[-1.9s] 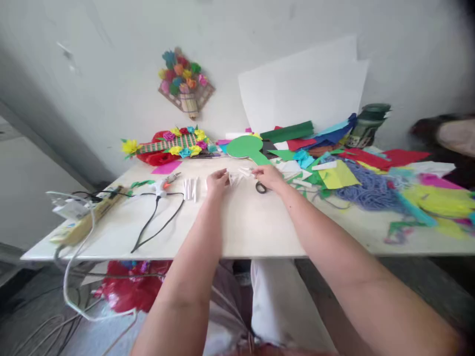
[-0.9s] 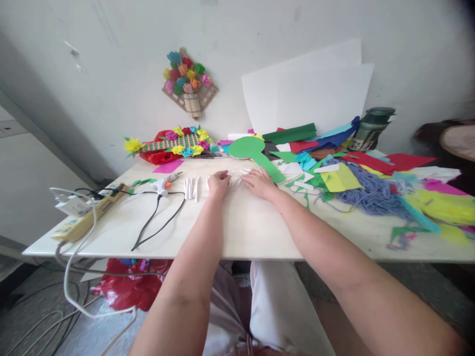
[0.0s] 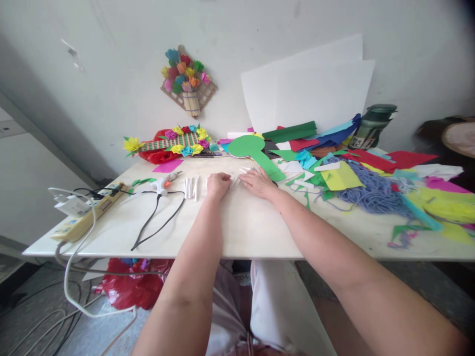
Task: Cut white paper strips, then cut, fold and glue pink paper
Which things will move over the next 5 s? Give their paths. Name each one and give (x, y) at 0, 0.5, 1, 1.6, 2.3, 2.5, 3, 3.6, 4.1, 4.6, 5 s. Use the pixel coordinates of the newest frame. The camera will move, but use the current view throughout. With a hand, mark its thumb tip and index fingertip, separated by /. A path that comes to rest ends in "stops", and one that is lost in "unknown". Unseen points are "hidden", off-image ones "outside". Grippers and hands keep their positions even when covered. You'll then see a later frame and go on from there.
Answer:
black-handled scissors: (259, 187) (259, 187) (259, 187) (259, 187) (259, 187) (259, 187) (259, 187) (259, 187) (259, 187) (261, 182) (261, 177)
left hand: (230, 181)/(230, 178) (231, 182)/(231, 178) (229, 181)/(231, 177) (229, 180)/(230, 175) (229, 182)/(229, 175) (229, 182)/(229, 173) (237, 172)/(231, 163) (242, 171)/(241, 175) (241, 172)/(240, 173) (237, 170)/(236, 172) (235, 170)/(235, 171)
right hand: (245, 183)/(237, 178) (242, 186)/(235, 183) (242, 186)/(235, 183) (242, 186)/(236, 183) (242, 186)/(236, 183) (242, 186)/(236, 184) (244, 173)/(242, 171) (241, 178)/(243, 184) (243, 175)/(246, 175) (259, 183)/(265, 178) (268, 183)/(265, 178)

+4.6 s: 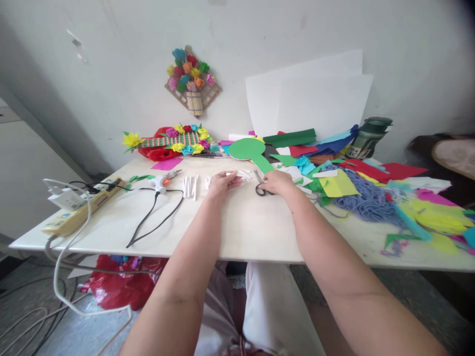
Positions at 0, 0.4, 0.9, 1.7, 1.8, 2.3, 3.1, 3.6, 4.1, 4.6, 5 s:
black-handled scissors: (260, 185) (261, 180) (261, 174) (249, 168) (250, 168) (251, 170) (247, 180) stops
folded white paper strip: (240, 174) (240, 174) (238, 173) (241, 176) (242, 176) (240, 174) (230, 172) stops
left hand: (238, 172)/(236, 174) (236, 171)/(235, 173) (234, 171)/(234, 171) (240, 172)/(237, 178) (239, 171)/(238, 178) (235, 170)/(234, 174) (227, 168)/(227, 170) stops
right hand: (259, 186)/(264, 181) (268, 186)/(264, 181) (259, 181)/(261, 183) (247, 182)/(245, 170) (246, 182)/(245, 170) (246, 180)/(246, 174) (246, 185)/(249, 191) stops

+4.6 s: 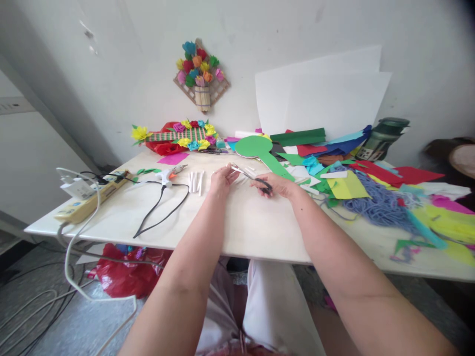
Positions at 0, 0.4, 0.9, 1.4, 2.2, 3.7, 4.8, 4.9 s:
right hand: (251, 183)/(253, 188) (250, 183)/(254, 189) (250, 183)/(253, 188) (250, 183)/(254, 189) (251, 185)/(257, 189) (251, 189)/(251, 185) (256, 188)/(255, 179) (256, 188)/(255, 180)

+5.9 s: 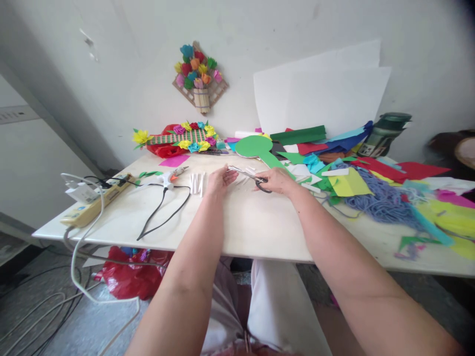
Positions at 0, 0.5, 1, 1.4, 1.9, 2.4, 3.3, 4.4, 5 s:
black-handled scissors: (252, 176) (251, 177) (252, 178) (253, 178) (268, 172) (267, 179) hidden hidden hidden
folded white paper strip: (234, 168) (234, 169) (234, 169) (236, 170) (239, 170) (244, 172) (250, 174) (245, 172) (236, 170)
left hand: (228, 166)/(231, 168) (229, 167)/(233, 168) (229, 168)/(232, 170) (230, 168)/(234, 170) (234, 166)/(239, 169) (240, 166)/(245, 170) (250, 171)/(247, 175) (244, 168)/(241, 172) (235, 163)/(233, 166)
right hand: (255, 186)/(255, 182) (254, 188)/(255, 181) (254, 187)/(253, 182) (254, 187)/(254, 185) (266, 181)/(273, 179) (267, 175)/(267, 175) (251, 178)/(253, 178) (253, 176)/(253, 179) (254, 170)/(254, 177)

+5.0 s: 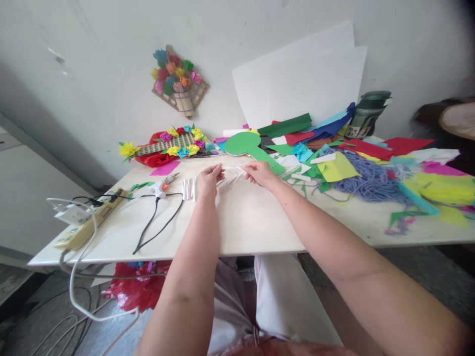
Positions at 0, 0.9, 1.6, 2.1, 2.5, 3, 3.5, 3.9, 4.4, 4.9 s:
folded white paper strip: hidden (242, 168) (242, 168) (242, 168) (242, 168) (232, 169) (234, 173) (236, 171) (230, 167) (231, 168)
left hand: (222, 164)/(221, 167) (226, 179)/(226, 179) (220, 177)/(221, 177) (220, 179)/(222, 175) (221, 174)/(222, 173) (225, 164)/(227, 167) (230, 167)/(228, 173) (233, 167)/(233, 172) (230, 166)/(231, 163) (231, 168)/(230, 164)
right hand: (242, 168)/(244, 174) (252, 169)/(252, 173) (252, 173)/(247, 172) (249, 175)/(244, 174) (250, 175)/(245, 172) (240, 172)/(232, 168) (238, 170)/(237, 173) (235, 175)/(240, 178) (256, 174)/(257, 172) (264, 178)/(261, 172)

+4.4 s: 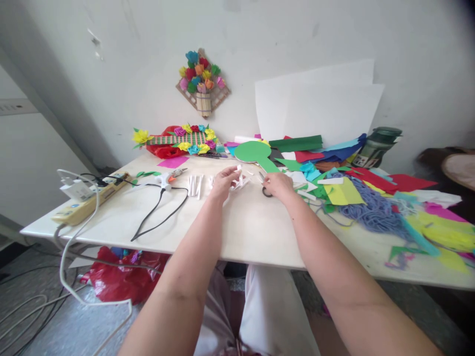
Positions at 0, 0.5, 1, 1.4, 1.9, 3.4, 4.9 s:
black-handled scissors: (265, 185) (264, 182) (266, 175) (259, 174) (257, 178) (260, 178) (262, 169)
folded white paper strip: (240, 172) (241, 173) (241, 173) (243, 174) (245, 176) (247, 178) (250, 177)
left hand: (241, 171)/(242, 168) (242, 173)/(241, 169) (242, 173)/(242, 169) (245, 173)/(244, 178) stops
right hand: (263, 183)/(264, 182) (271, 188)/(268, 182) (260, 176)/(262, 177) (256, 178)/(260, 184) (256, 183)/(260, 189) (258, 185)/(260, 187) (254, 179)/(254, 167)

